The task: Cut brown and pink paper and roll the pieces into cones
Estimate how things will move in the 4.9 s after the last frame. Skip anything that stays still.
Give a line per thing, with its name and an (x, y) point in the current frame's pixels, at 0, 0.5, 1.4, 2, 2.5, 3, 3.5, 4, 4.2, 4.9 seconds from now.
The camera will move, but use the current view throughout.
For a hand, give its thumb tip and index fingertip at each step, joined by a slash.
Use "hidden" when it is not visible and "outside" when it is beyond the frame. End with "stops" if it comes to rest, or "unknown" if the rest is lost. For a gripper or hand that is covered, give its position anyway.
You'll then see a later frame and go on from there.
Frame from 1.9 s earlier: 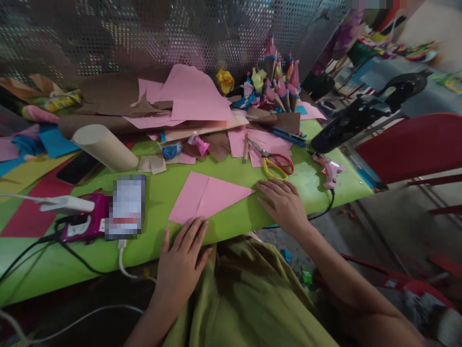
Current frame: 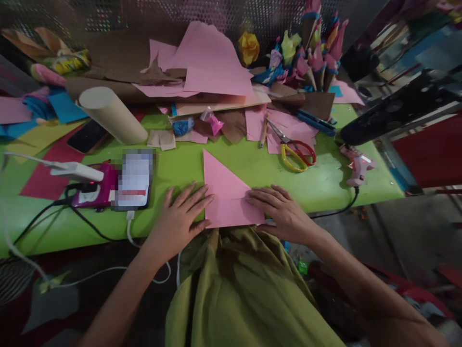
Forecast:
folded pink paper sheet: (225, 196) (222, 190) (221, 185) (221, 182) (225, 180) (224, 182) (219, 179) (217, 175) (218, 174) (217, 186)
blue utility knife: (316, 122) (316, 122) (316, 122) (316, 122) (316, 122) (316, 122) (316, 122) (316, 122) (309, 110) (329, 131)
left hand: (210, 220)/(217, 196) (211, 223)/(214, 204) (206, 200)/(204, 207) (215, 205)/(221, 190) (235, 224)/(239, 197) (206, 225)/(220, 201) (235, 217)/(247, 193) (228, 196)/(241, 178) (232, 193)/(243, 169) (236, 207)/(247, 206)
right hand: (256, 225)/(244, 198) (258, 203)/(248, 203) (253, 192)/(255, 190) (254, 201)/(238, 196) (262, 212)/(249, 200) (252, 218)/(242, 202) (252, 217)/(243, 201) (315, 120)/(309, 115) (319, 113)/(309, 114) (324, 144)/(322, 129)

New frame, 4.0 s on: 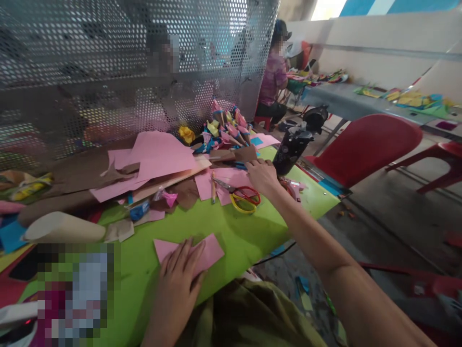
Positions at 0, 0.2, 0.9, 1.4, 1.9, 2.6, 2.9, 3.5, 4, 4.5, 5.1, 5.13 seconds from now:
folded pink paper sheet: (180, 251) (179, 251) (178, 266) (173, 267) (173, 260) (174, 263) (173, 264) (174, 265) (180, 257) (180, 253) stops
blue utility knife: (244, 166) (243, 165) (252, 185) (244, 241) (240, 250) (240, 256) (240, 261) (241, 266) (236, 264) (239, 265) (249, 250) (249, 249)
left hand: (197, 268)/(204, 244) (200, 264)/(201, 237) (203, 283)/(214, 276) (205, 281)/(207, 275) (200, 266)/(200, 262) (208, 291)/(212, 260) (216, 299)/(213, 259) (220, 299)/(215, 259) (228, 285)/(219, 247) (199, 279)/(207, 251) (197, 277)/(204, 248) (197, 277)/(204, 248)
right hand: (249, 172)/(245, 168) (250, 165)/(246, 166) (256, 193)/(250, 182) (246, 249)/(236, 230) (243, 250)/(235, 242) (245, 257)/(236, 247) (247, 263)/(238, 252) (246, 271)/(237, 258) (248, 268)/(237, 255) (247, 270)/(236, 256) (259, 254)/(250, 241) (258, 254)/(249, 241)

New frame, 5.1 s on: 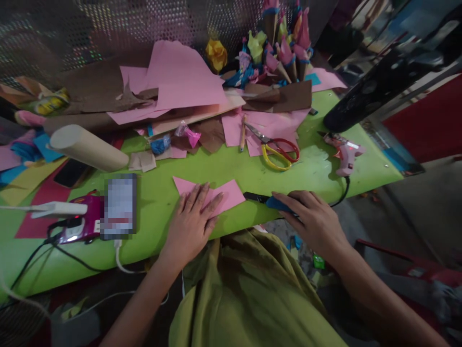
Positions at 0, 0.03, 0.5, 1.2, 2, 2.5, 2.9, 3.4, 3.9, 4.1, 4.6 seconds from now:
folded pink paper sheet: (196, 191) (196, 190) (196, 191) (196, 191) (198, 197) (197, 198) (197, 199) (200, 202) (196, 174) (200, 154) (193, 136)
rectangular pink paper strip: hidden hidden hidden hidden hidden hidden hidden (217, 200) (206, 175) (212, 154) (265, 101)
blue utility knife: (274, 203) (274, 202) (254, 209) (243, 215) (236, 222) (225, 227) (215, 233) (273, 154) (263, 99) (288, 101) hidden
right hand: (282, 209)/(274, 195) (281, 209)/(273, 195) (263, 214)/(253, 201) (255, 219)/(244, 206) (248, 225)/(237, 214) (237, 230)/(226, 218) (231, 233)/(217, 221) (271, 161)/(263, 146) (257, 111)/(252, 103) (222, 129)/(225, 133) (277, 84)/(288, 67)

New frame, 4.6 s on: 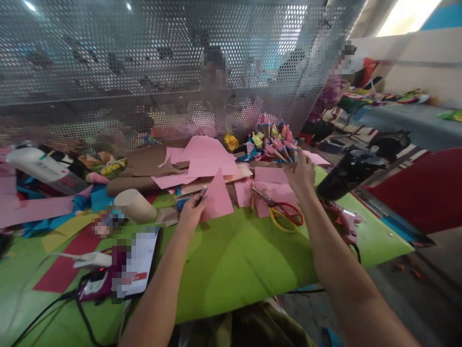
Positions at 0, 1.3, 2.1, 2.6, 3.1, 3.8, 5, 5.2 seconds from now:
right hand: (279, 165)/(285, 155) (234, 196)/(244, 202) (236, 195)/(244, 198) (243, 199)/(235, 187) (235, 203)/(237, 201) (237, 198)/(239, 194) stops

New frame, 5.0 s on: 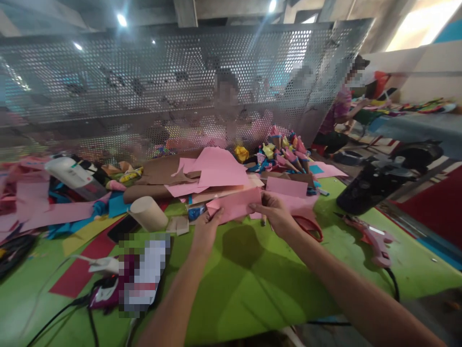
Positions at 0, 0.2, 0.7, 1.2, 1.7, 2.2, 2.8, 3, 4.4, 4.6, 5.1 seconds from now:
folded pink paper sheet: (236, 204) (235, 205) (236, 204) (238, 204) (249, 205) (234, 201) (240, 208) (240, 209) (243, 221) (241, 232) (238, 250)
left hand: (224, 209)/(224, 214) (225, 208)/(225, 210) (222, 207)/(221, 221) (223, 209)/(223, 217) (232, 212)/(235, 220) (219, 207)/(219, 223) (219, 206)/(218, 215) (218, 206)/(217, 216) (237, 213)/(235, 216) (240, 217)/(232, 223) (237, 226)/(240, 230)
right hand: (248, 206)/(252, 202) (248, 207)/(252, 201) (247, 208)/(253, 202) (247, 209)/(246, 206) (234, 223)/(235, 224) (257, 196)/(262, 204) (254, 200)/(255, 201) (253, 201)/(257, 202) (243, 211)/(254, 215) (242, 213)/(250, 213) (238, 221)/(241, 221)

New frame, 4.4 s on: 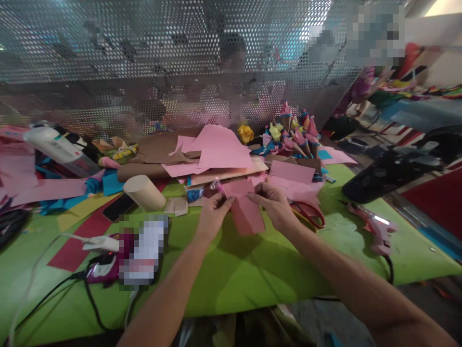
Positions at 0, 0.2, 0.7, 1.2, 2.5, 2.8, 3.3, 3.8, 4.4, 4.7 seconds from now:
folded pink paper sheet: (245, 205) (242, 216) (238, 233) (238, 230) (249, 209) (240, 201) (248, 198) (238, 197) stops
left hand: (239, 197)/(236, 200) (242, 201)/(233, 206) (238, 209)/(241, 214) (241, 208)/(241, 215) (239, 204)/(240, 203) (231, 195)/(229, 199) (255, 218)/(238, 183) (230, 202)/(230, 194) (228, 198)/(225, 191) (225, 195)/(224, 194)
right hand: (246, 194)/(256, 200) (245, 197)/(253, 197) (239, 205)/(242, 204) (257, 183)/(262, 188) (251, 190)/(265, 197) (249, 192)/(250, 193) (245, 194)/(252, 197) (251, 186)/(259, 195) (244, 198)/(247, 197) (250, 195)/(250, 190)

